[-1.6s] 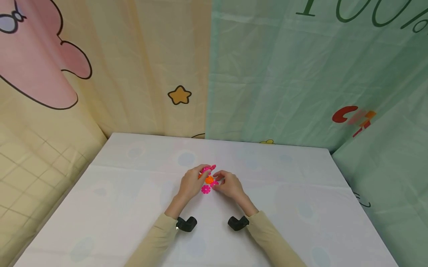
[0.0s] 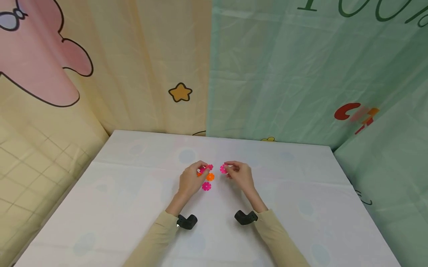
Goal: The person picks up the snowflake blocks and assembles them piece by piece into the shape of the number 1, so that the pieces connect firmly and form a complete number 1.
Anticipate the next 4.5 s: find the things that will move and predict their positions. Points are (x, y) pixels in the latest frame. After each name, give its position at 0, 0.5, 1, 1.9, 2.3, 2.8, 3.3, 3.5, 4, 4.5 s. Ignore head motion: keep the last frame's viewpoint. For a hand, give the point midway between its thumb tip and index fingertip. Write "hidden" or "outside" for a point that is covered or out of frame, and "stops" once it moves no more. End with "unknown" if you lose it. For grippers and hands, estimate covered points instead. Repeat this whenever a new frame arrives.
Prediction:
pink snowflake block: (223, 169) (221, 166) (219, 166) (222, 167) (222, 169) (221, 168) (218, 169) (217, 169) (212, 164) (211, 163)
left hand: (207, 169) (210, 173) (213, 173) (216, 173) (216, 174) (216, 172) (214, 173) (214, 172) (208, 168) (207, 168)
right hand: (223, 166) (221, 163) (219, 163) (222, 164) (221, 166) (221, 165) (219, 165) (218, 165) (216, 166) (211, 171)

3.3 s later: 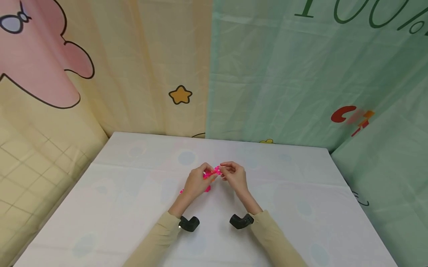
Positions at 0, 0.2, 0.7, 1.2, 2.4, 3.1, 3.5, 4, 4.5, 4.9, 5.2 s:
pink and orange snowflake block chain: (206, 177) (206, 177) (199, 173) (199, 171) (196, 170) (197, 173) (197, 174) (198, 175) (202, 176) stops
pink snowflake block: (218, 171) (217, 171) (211, 166) (210, 165) (207, 165) (208, 168) (208, 169) (209, 169) (212, 170) stops
orange snowflake block: (211, 178) (211, 178) (211, 178) (211, 178) (211, 178) (217, 176) (219, 173) (220, 170) stops
left hand: (214, 174) (214, 174) (208, 170) (207, 169) (203, 167) (205, 171) (205, 171) (206, 172) (209, 174) stops
right hand: (218, 167) (218, 166) (216, 168) (211, 172) (209, 180) (215, 176) (218, 172) (220, 169) (220, 165) stops

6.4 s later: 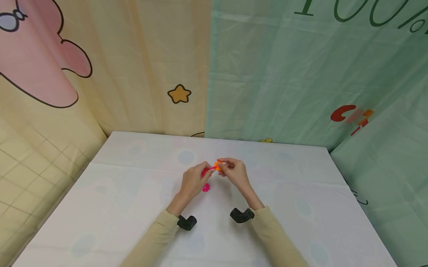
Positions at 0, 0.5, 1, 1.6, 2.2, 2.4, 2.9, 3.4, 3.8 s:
pink and orange snowflake block chain: (204, 174) (202, 175) (202, 173) (195, 166) stops
pink snowflake block: (211, 169) (211, 170) (208, 169) (201, 161) (198, 160) (198, 162) hidden hidden hidden
orange snowflake block: (217, 166) (217, 167) (215, 167) (207, 158) (204, 158) (205, 159) (205, 164) stops
left hand: (211, 172) (211, 170) (210, 169) (203, 162) (200, 162) (200, 162) (202, 165) stops
right hand: (216, 163) (217, 163) (219, 161) (215, 170) (206, 180) (204, 183) (203, 188) (204, 189) (207, 185)

